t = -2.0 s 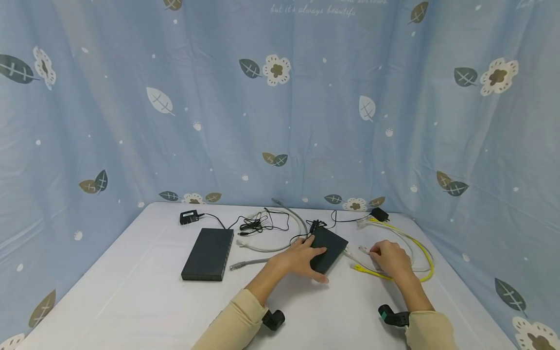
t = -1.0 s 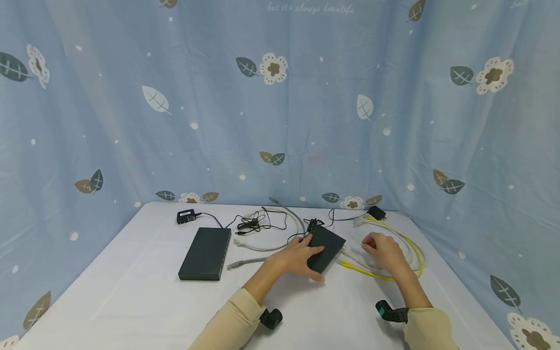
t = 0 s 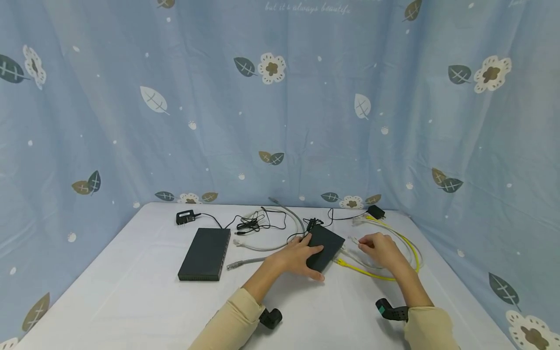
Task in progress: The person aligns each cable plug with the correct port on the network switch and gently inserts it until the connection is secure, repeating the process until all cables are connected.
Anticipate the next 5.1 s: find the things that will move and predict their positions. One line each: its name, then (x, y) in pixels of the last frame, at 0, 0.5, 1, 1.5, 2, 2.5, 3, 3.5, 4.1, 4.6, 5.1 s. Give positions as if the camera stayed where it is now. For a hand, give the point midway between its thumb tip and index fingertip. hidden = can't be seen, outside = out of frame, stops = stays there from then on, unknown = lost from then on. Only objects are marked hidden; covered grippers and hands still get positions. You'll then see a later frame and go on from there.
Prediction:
right hand: (358, 248) (357, 252) (354, 258) (352, 260) (352, 261) (351, 262) (349, 262) stops

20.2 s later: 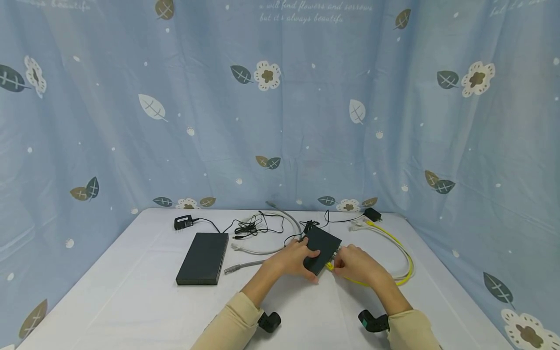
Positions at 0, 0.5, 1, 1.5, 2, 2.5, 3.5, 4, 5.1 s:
black network switch: (320, 251) (321, 251) (321, 251) (321, 251) (320, 251) (321, 254) (326, 260) stops
left hand: (318, 269) (318, 269) (318, 269) (318, 269) (318, 269) (317, 271) (327, 280) (329, 282) (297, 242)
right hand: (334, 276) (334, 275) (333, 275) (332, 275) (332, 275) (335, 276) (351, 279) (356, 280) (351, 268)

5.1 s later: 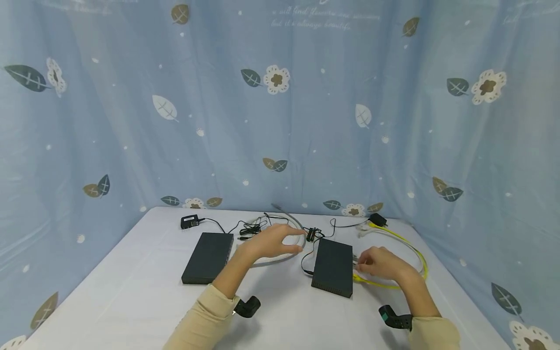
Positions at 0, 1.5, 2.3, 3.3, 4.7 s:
left hand: (302, 244) (222, 250) stops
right hand: (356, 273) (356, 273) (357, 272) (318, 254) (255, 241)

